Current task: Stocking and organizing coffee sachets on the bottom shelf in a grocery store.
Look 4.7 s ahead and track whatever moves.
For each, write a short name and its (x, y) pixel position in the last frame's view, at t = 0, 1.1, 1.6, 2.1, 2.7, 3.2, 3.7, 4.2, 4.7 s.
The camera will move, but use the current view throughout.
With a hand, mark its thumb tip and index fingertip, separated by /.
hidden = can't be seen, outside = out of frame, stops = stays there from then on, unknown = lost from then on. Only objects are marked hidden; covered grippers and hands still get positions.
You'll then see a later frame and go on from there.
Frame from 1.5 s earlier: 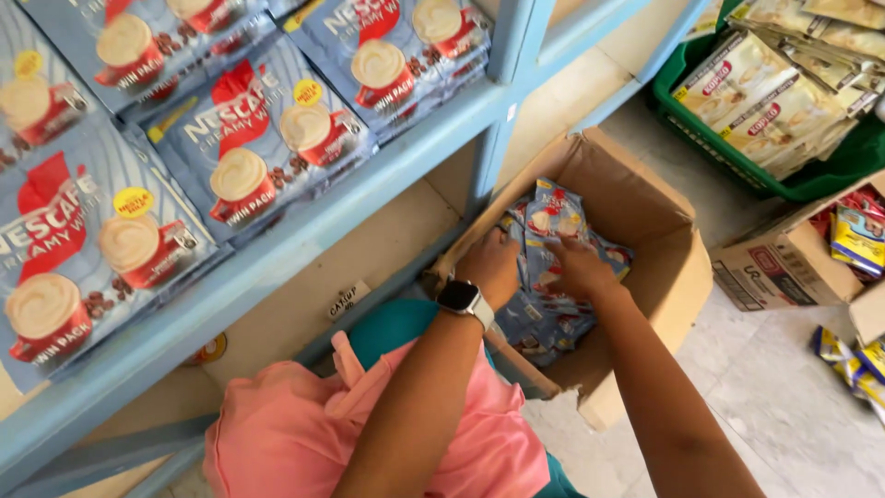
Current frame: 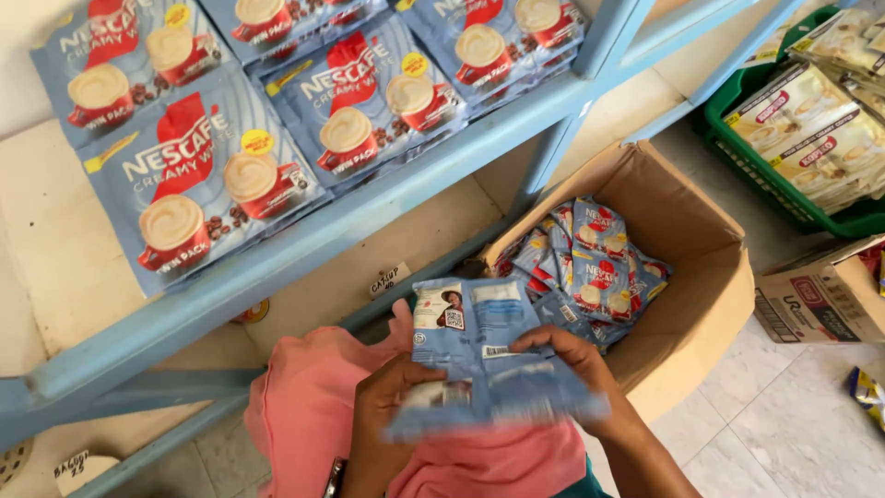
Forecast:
blue Nescafe Creamy White twin pack sachets: (491, 362) (479, 403) (491, 318) (479, 278) (390, 127) (361, 103) (347, 88) stops
left hand: (445, 400)/(442, 377) (461, 458)/(429, 470) (434, 391)/(378, 319) (440, 362)/(438, 331) (387, 264)/(354, 209) (432, 269)/(362, 191) (427, 264)/(347, 184) (436, 280)/(359, 200) (522, 312)/(498, 243)
right hand: (526, 376)/(520, 348) (496, 409)/(546, 327) (534, 343)/(522, 308) (535, 323)/(563, 266) (480, 171)/(486, 148) (447, 143)/(445, 122) (364, 139)/(338, 64) (354, 128)/(334, 64) (584, 185)/(573, 147)

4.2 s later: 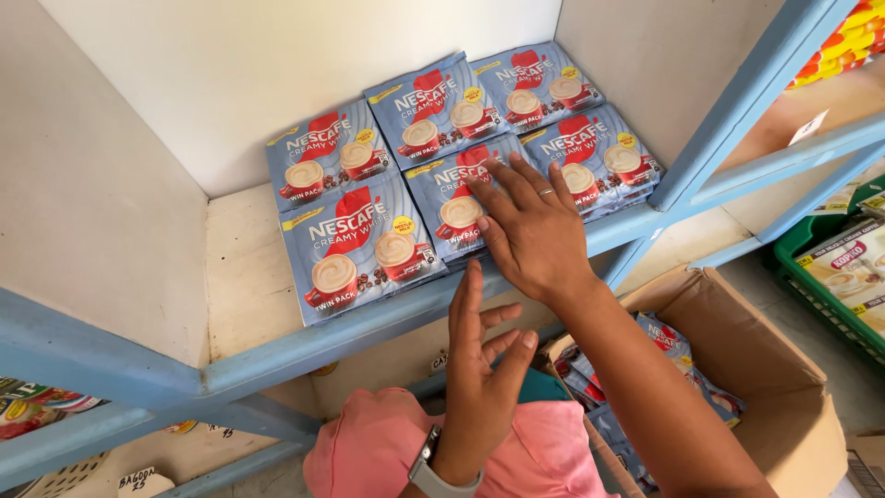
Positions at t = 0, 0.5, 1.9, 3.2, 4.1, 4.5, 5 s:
blue Nescafe Creamy White twin pack sachets: hidden hidden (650, 346) (572, 442) (531, 442) (537, 450) (565, 450)
left hand: (531, 339)/(477, 270) (599, 380)/(580, 317) (643, 387)/(613, 378) (529, 481)/(529, 449) (499, 452)/(454, 393) (501, 455)/(469, 395) (532, 487)/(547, 451)
right hand: (481, 220)/(474, 178) (655, 279)/(645, 249) (656, 378)/(659, 372) (613, 477)/(603, 462) (570, 415)/(574, 406) (584, 437)/(583, 414) (624, 411)/(617, 407)

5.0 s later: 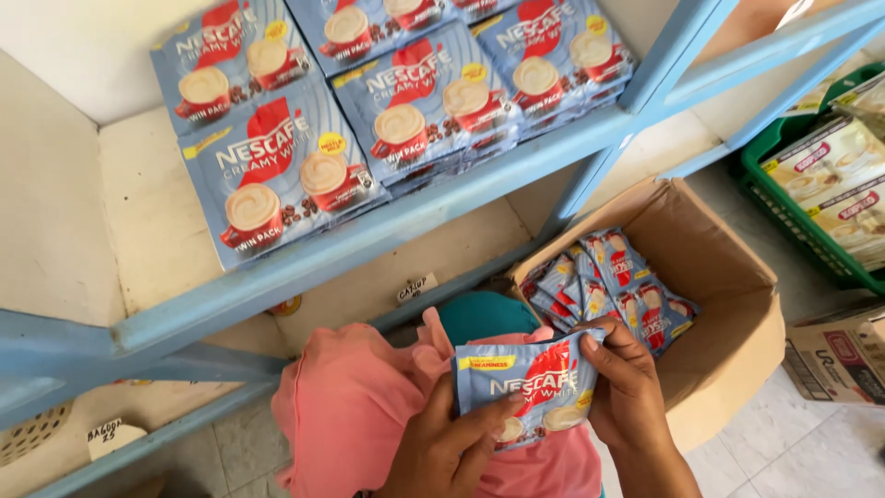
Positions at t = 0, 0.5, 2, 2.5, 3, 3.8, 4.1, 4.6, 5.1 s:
blue Nescafe Creamy White twin pack sachets: (528, 390) (543, 230) (572, 42) (567, 24) stops
left hand: (494, 426)/(509, 392) (503, 282)/(508, 223) (532, 52)/(522, 0) (476, 18)/outside outside outside (223, 95)/(180, 31) (149, 129)/(96, 93) (586, 387)/(591, 345)
right hand: (590, 343)/(584, 339) (593, 330)/(608, 255) (548, 18)/outside (534, 18)/outside outside (564, 234)/(542, 175) (506, 364)/(493, 328) (479, 381)/(476, 333) (599, 292)/(602, 273)

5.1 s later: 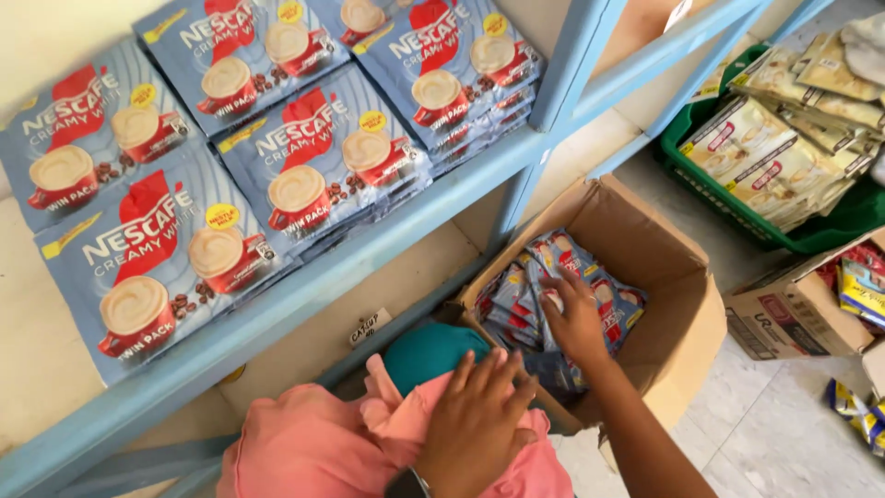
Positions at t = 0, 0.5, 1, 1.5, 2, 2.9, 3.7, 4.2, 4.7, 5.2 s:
blue Nescafe Creamy White twin pack sachets: hidden (592, 262) (546, 284) (420, 432) (394, 397) (424, 80) outside outside outside outside
left hand: (534, 419)/(533, 374) (542, 442)/(537, 400) (472, 429)/(463, 382) (339, 464)/(325, 427) (301, 437)/(295, 399) (395, 198)/(394, 106) outside outside outside outside
right hand: (542, 302)/(542, 282) (602, 284)/(622, 263) (600, 373)/(631, 303) (473, 445)/(463, 388) (431, 422)/(434, 352) (553, 165)/(579, 94) (431, 8)/outside (416, 13)/outside (417, 20)/outside (412, 19)/outside

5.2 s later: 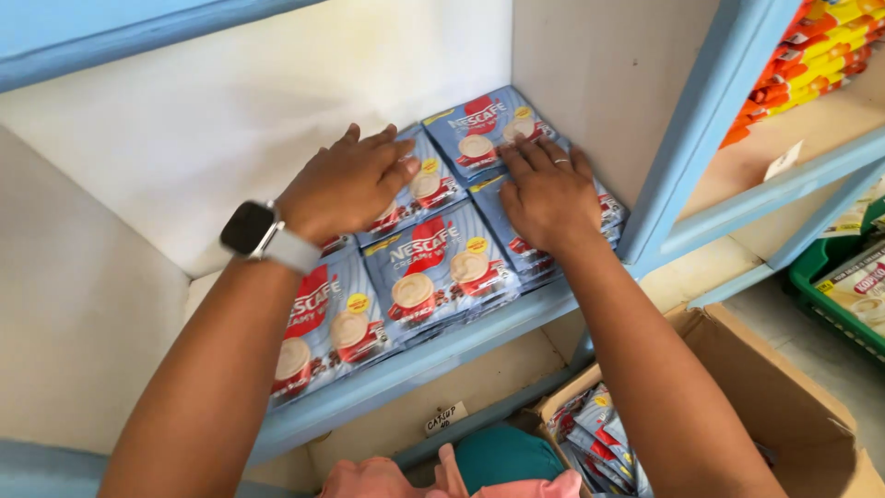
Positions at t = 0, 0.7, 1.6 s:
left hand: (410, 164)/(405, 143) (228, 237)/(195, 230) (216, 231)/(224, 233)
right hand: (509, 185)/(508, 148) (333, 206)/(332, 174) (306, 233)/(323, 172)

